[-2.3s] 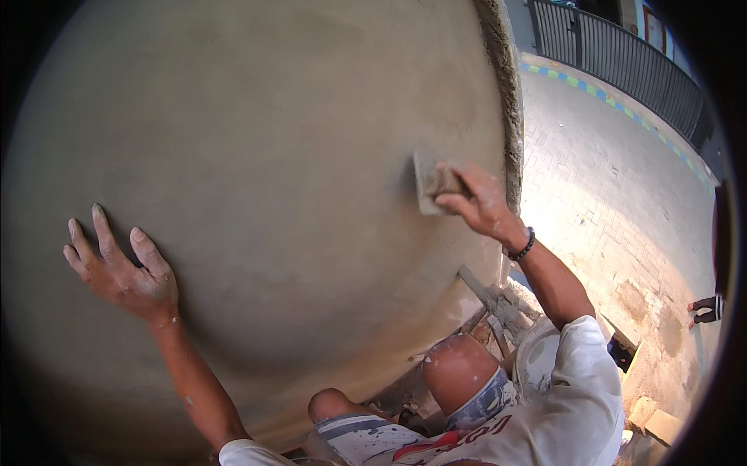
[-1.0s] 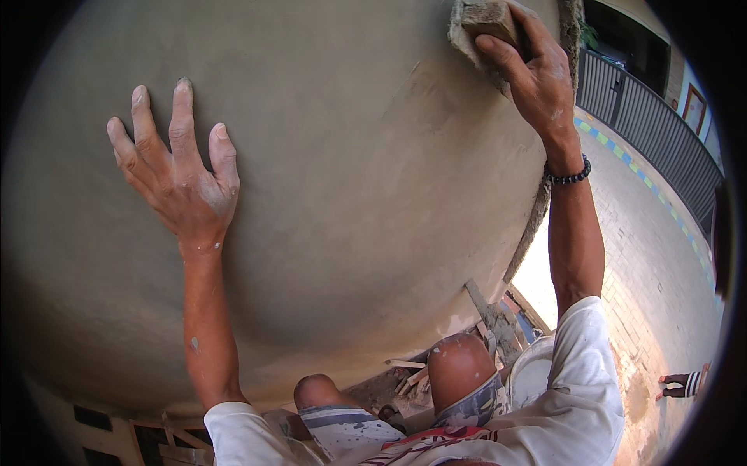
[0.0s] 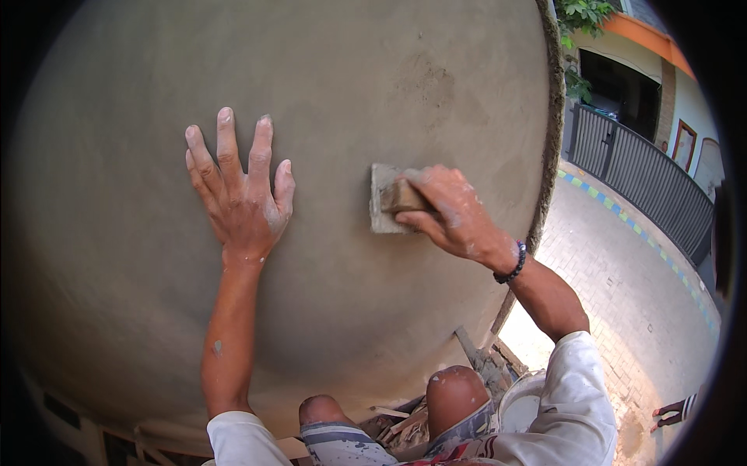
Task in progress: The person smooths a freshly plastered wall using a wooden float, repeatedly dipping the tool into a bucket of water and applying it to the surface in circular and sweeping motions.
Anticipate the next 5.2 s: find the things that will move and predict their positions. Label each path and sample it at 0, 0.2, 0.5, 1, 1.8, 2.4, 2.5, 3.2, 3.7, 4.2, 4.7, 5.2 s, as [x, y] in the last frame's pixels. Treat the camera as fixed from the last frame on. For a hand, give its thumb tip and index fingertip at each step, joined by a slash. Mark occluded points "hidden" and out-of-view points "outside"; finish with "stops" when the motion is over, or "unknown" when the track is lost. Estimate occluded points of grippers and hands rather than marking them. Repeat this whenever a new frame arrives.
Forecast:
wooden plastering float: [400, 199] [490, 34] [437, 138] [409, 49] [466, 191] [314, 352] [300, 357] outside outside [231, 450] [213, 424] [532, 233]
left hand: [277, 162]/[266, 121] [287, 159]/[277, 119] [278, 163]/[271, 121] [308, 201]/[300, 159] [269, 326]/[267, 297] outside outside outside outside outside outside [159, 442]/[141, 424]
right hand: [403, 217]/[403, 180] [483, 32]/[502, 13] [443, 140]/[453, 110] [406, 59]/[424, 30] [464, 179]/[479, 159] [287, 344]/[283, 335] [275, 352]/[273, 344] outside outside outside [213, 426]/[190, 400] [528, 224]/[540, 222]

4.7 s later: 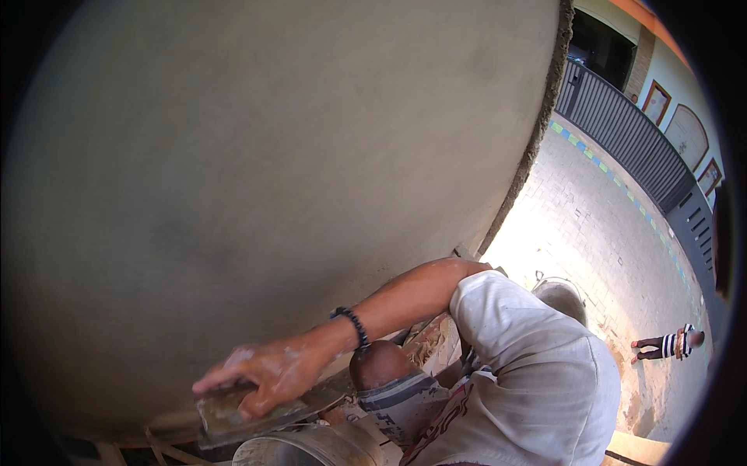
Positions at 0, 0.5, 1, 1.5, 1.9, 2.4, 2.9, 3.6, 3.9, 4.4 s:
wooden plastering float: [251, 410] [530, 142] [483, 108] [519, 114] [490, 124] [514, 136] [469, 170] [479, 156] [480, 196] [490, 98]
left hand: outside [186, 455]/[158, 441] [257, 187]/[266, 132] [322, 118]/[306, 54] [314, 120]/[295, 59] [316, 117]/[300, 58] [316, 114]/[301, 55] [319, 117]/[304, 62] [322, 122]/[306, 68] [322, 114]/[313, 65]
right hand: [254, 413]/[209, 389] [526, 133]/[535, 132] [496, 108]/[512, 104] [513, 109]/[527, 109] [498, 121]/[514, 115] [499, 131]/[511, 132] [480, 162]/[492, 156] [474, 159]/[490, 157] [485, 178]/[491, 180] [499, 96]/[516, 95]

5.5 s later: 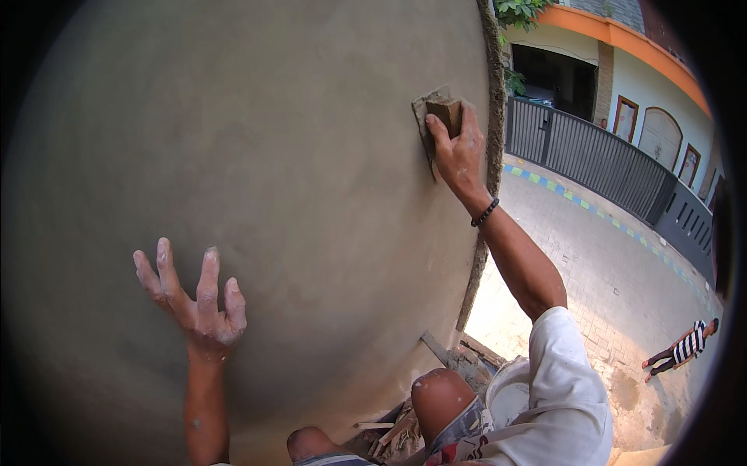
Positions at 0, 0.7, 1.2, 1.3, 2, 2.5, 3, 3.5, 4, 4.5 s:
wooden plastering float: [439, 121] [429, 112] [395, 72] [421, 22] [411, 14] [306, 122] [438, 163] [331, 202] [423, 226] [388, 237]
left hand: [225, 278]/[209, 247] [228, 288]/[198, 259] [241, 297]/[189, 270] [253, 291]/[198, 262] [227, 312]/[174, 279] [223, 303]/[182, 270] [250, 297]/[209, 261] [309, 274]/[275, 231] [329, 261]/[324, 212] [355, 221]/[369, 171]
right hand: [438, 101]/[463, 87] [423, 97]/[447, 78] [388, 73]/[412, 45] [398, 22]/[425, 5] [382, 16]/outside [332, 135]/[342, 97] [418, 170]/[439, 149] [347, 222]/[349, 188] [419, 216]/[438, 204] [389, 242]/[411, 221]

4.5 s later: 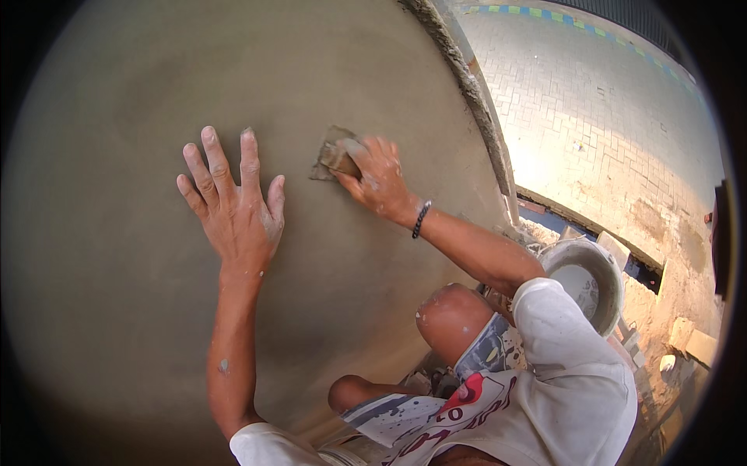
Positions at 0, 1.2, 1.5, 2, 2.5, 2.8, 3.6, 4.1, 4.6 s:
wooden plastering float: [340, 156] [416, 144] [415, 176] [369, 203] [409, 174] [391, 238] [356, 266] [387, 210] [385, 92]
left hand: [269, 177]/[241, 131] [259, 174]/[227, 136] [260, 208]/[228, 173] [231, 302]/[189, 295] [224, 288]/[181, 282] unknown
right hand: [344, 159]/[357, 126] [403, 145]/[422, 131] [395, 196]/[402, 172] [376, 213]/[371, 186] [402, 182]/[406, 162] [394, 241]/[379, 225] [368, 274]/[339, 267] [382, 206]/[391, 184] [369, 81]/[388, 69]

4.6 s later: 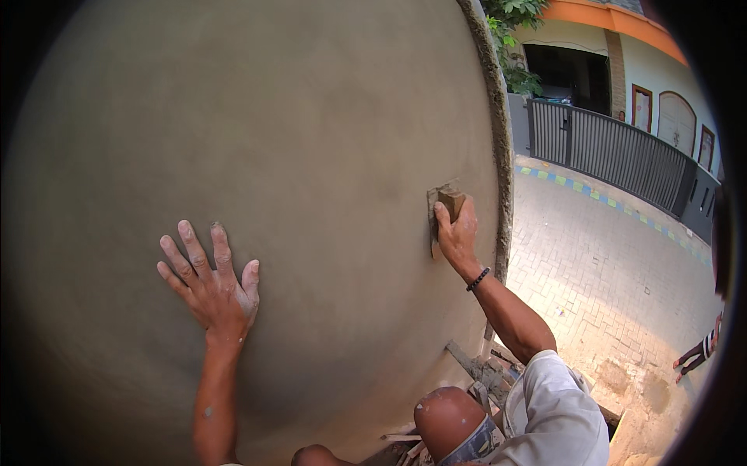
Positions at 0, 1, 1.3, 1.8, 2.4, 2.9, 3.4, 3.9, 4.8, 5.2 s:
wooden plastering float: [446, 211] [480, 61] [363, 98] [347, 35] [295, 129] [309, 38] outside outside outside [469, 154]
left hand: [250, 257]/[214, 222] [254, 256]/[216, 218] [251, 259]/[214, 219] [258, 249]/[216, 208] [248, 262]/[202, 219] [205, 260]/[150, 231] [199, 262]/[145, 231] [222, 186]/[177, 142] [225, 228]/[180, 184] [150, 330]/[110, 308]
right hand: [439, 196]/[455, 193] [462, 49]/[478, 53] [365, 92]/[391, 75] [331, 43]/[363, 32] [296, 146]/[315, 117] [281, 29]/[317, 17] outside outside outside [462, 137]/[467, 136]

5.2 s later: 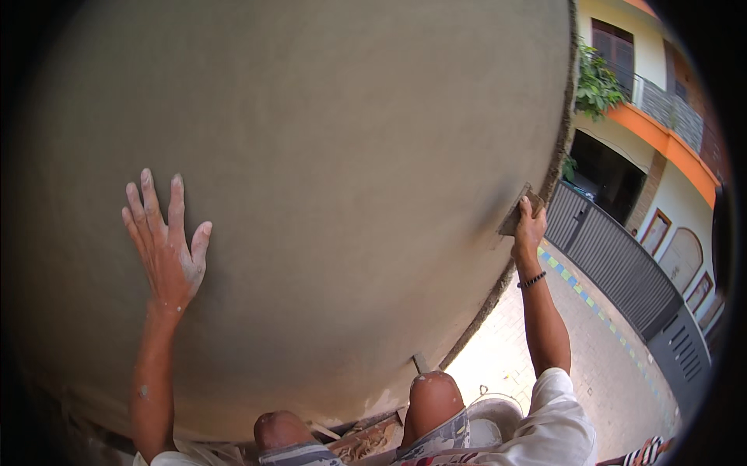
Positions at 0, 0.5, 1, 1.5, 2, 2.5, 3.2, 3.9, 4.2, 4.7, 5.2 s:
wooden plastering float: [522, 212] [176, 407] outside outside outside [127, 447] [563, 184] [540, 62] [564, 103] [547, 152] [548, 135]
large white water bucket: [158, 437] [158, 437] outside outside outside outside hidden hidden hidden hidden hidden
right hand: [524, 198]/[526, 198] [171, 424]/[162, 399] outside outside outside [132, 452]/[121, 437] [565, 175]/[571, 172] [542, 55]/[561, 55] [561, 88]/[577, 92] [545, 139]/[559, 142] [545, 124]/[561, 126]

